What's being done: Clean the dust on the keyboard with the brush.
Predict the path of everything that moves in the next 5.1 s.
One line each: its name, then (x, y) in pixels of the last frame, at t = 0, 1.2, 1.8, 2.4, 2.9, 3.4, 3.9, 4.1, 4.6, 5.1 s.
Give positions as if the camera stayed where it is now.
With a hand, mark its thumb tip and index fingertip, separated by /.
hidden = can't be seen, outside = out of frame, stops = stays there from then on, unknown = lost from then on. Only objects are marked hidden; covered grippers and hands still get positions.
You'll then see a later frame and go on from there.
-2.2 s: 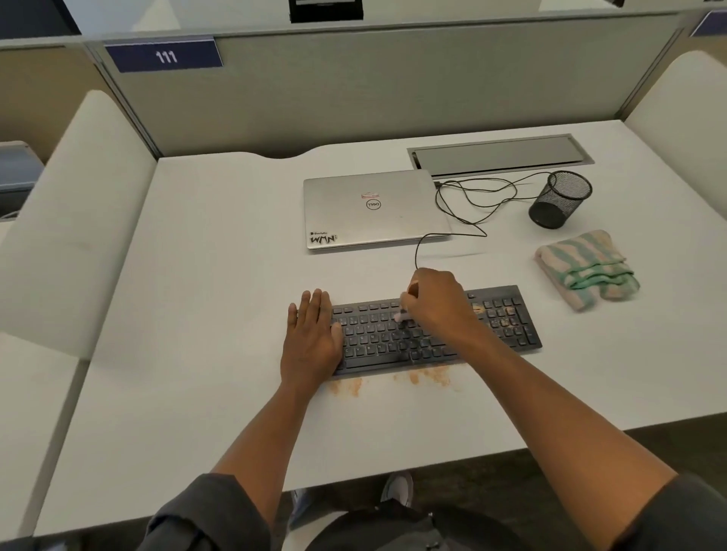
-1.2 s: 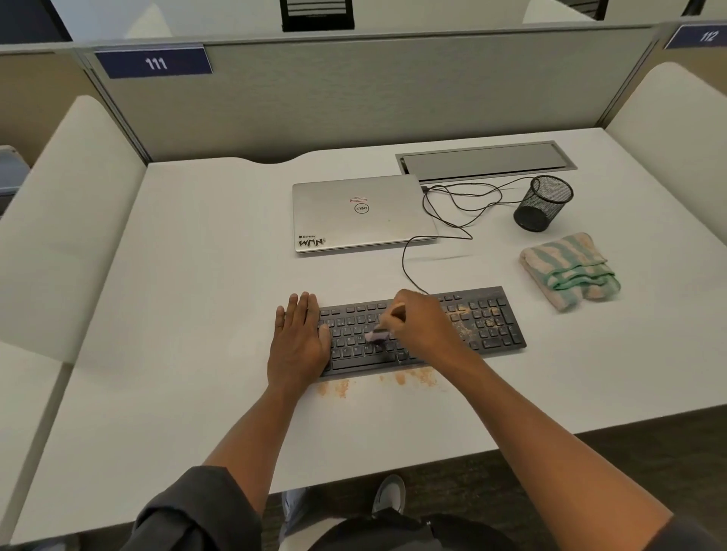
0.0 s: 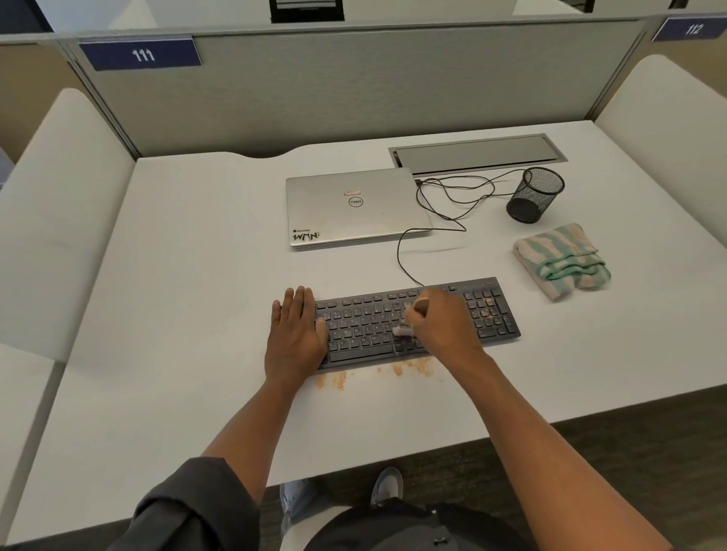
small wooden-handled brush: (409, 322) (403, 325) (416, 327) (382, 319) (353, 331) (340, 325) (356, 326) (372, 315) (387, 304) (389, 293)
left hand: (319, 318)/(305, 291) (318, 319)/(305, 291) (317, 319)/(305, 291) (318, 320)/(304, 291) (317, 320)/(305, 292) (317, 320)/(305, 291) (318, 319)/(304, 290) (318, 320)/(304, 291) (324, 319)/(313, 290) (354, 315)/(340, 284)
right hand: (410, 308)/(415, 317) (410, 305)/(411, 317) (426, 313)/(426, 326) (393, 315)/(381, 321) (370, 330)/(357, 330) (366, 323)/(348, 325) (370, 322)/(357, 322) (389, 317)/(372, 315) (400, 304)/(393, 309) (397, 278)/(398, 293)

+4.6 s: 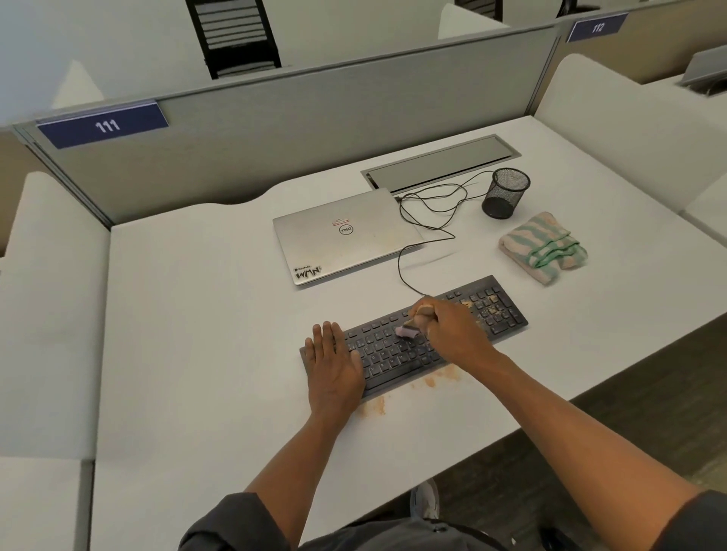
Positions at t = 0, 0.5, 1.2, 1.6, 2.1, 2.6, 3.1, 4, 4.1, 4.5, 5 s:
small wooden-handled brush: (413, 324) (413, 314) (428, 305) (439, 300) (432, 319) (436, 321) (448, 336) (436, 336) (443, 338) (451, 335) (476, 322)
left hand: (352, 350)/(331, 324) (377, 339)/(356, 313) (383, 340)/(360, 313) stops
right hand: (425, 321)/(420, 328) (417, 298)/(422, 312) (434, 299)/(428, 305) (444, 300)/(442, 301) (434, 307)/(429, 313) (440, 313)/(435, 321) (446, 313)/(453, 326) (442, 325)/(439, 335) (447, 328)/(444, 338) (452, 335)/(449, 333) (478, 307)/(477, 316)

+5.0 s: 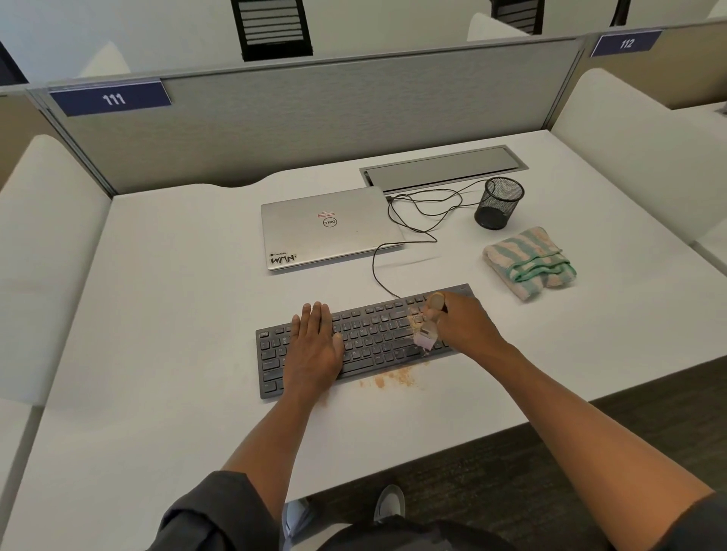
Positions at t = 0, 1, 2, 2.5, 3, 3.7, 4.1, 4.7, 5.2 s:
small wooden-handled brush: (429, 326) (399, 307) (402, 298) (404, 314) (402, 311) (408, 313) (421, 290) (423, 299) (438, 300)
left hand: (336, 334)/(321, 305) (338, 332)/(322, 304) (365, 324)/(353, 296) (366, 325)/(352, 298) (365, 324)/(352, 297) (364, 324)/(351, 297) (366, 316)/(349, 296) stops
right hand: (435, 311)/(431, 320) (405, 294)/(397, 301) (405, 286)/(408, 301) (408, 292)/(407, 309) (406, 287)/(404, 304) (413, 295)/(415, 315) (428, 273)/(429, 285) (428, 288)/(430, 296) (440, 294)/(442, 301)

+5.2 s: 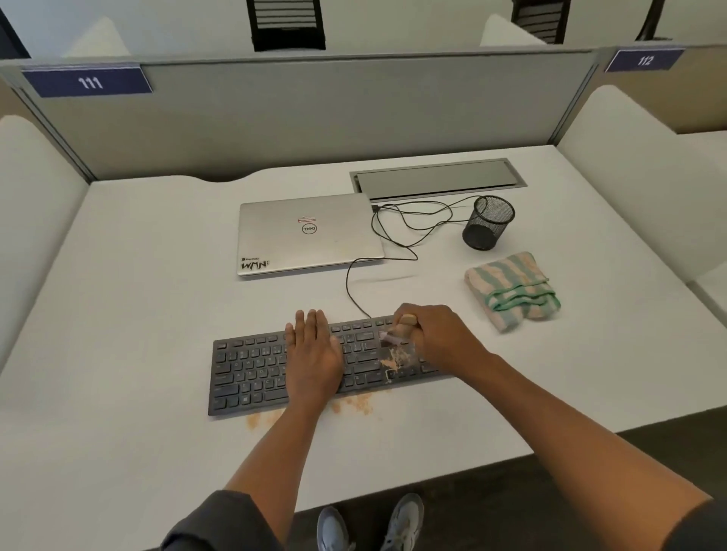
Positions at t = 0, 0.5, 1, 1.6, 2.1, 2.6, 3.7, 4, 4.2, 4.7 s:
small wooden-handled brush: (399, 332) (394, 342) (386, 348) (386, 371) (400, 363) (394, 357) (373, 347) (381, 347) (363, 340) (363, 327)
right hand: (402, 325)/(403, 333) (403, 333)/(400, 340) (396, 346)/(393, 354) (394, 350)/(398, 369) (409, 340)/(410, 355) (402, 341)/(404, 358) (387, 337)/(382, 347) (397, 341)/(384, 346) (384, 337)/(371, 338) (372, 303)/(372, 315)

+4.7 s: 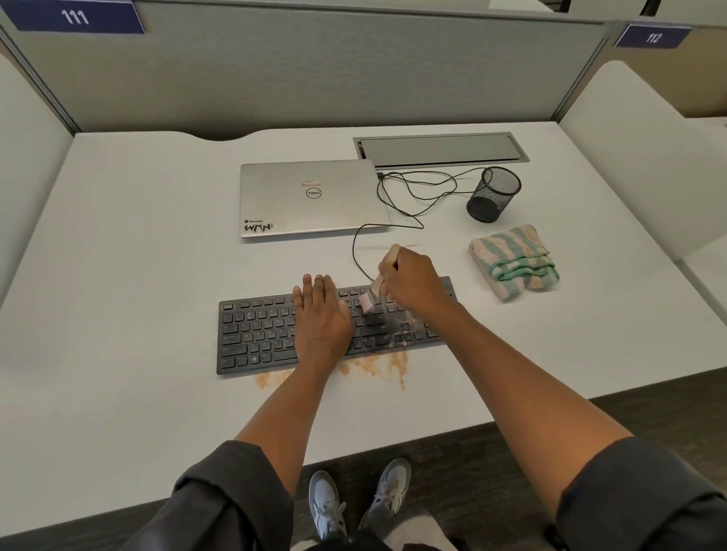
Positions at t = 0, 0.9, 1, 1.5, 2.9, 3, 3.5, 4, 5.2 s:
small wooden-handled brush: (376, 289) (377, 300) (377, 310) (392, 318) (405, 333) (406, 319) (419, 303) (397, 283) (397, 298)
right hand: (386, 264)/(385, 277) (386, 271)/(384, 287) (384, 275)/(385, 295) (399, 299)/(394, 309) (419, 306)/(415, 318) (422, 301)/(414, 312) (431, 291)/(423, 297) (409, 266)/(404, 277) (409, 277)/(403, 293)

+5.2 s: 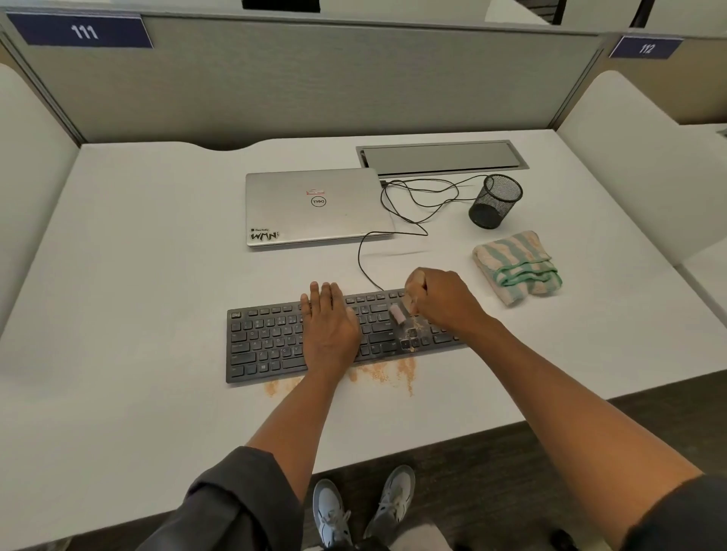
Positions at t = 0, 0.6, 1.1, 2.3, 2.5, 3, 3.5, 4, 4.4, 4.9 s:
small wooden-handled brush: (406, 306) (399, 302) (405, 291) (421, 294) (424, 269) (430, 285) (435, 315) (447, 328) (445, 335) (437, 295)
right hand: (417, 284)/(411, 301) (403, 286)/(406, 296) (409, 285)/(405, 295) (432, 281)/(421, 285) (435, 264)/(428, 270) (436, 269)/(434, 276) (436, 281)/(436, 295) (455, 308)/(456, 326) (452, 319)/(450, 331) (445, 291)/(436, 295)

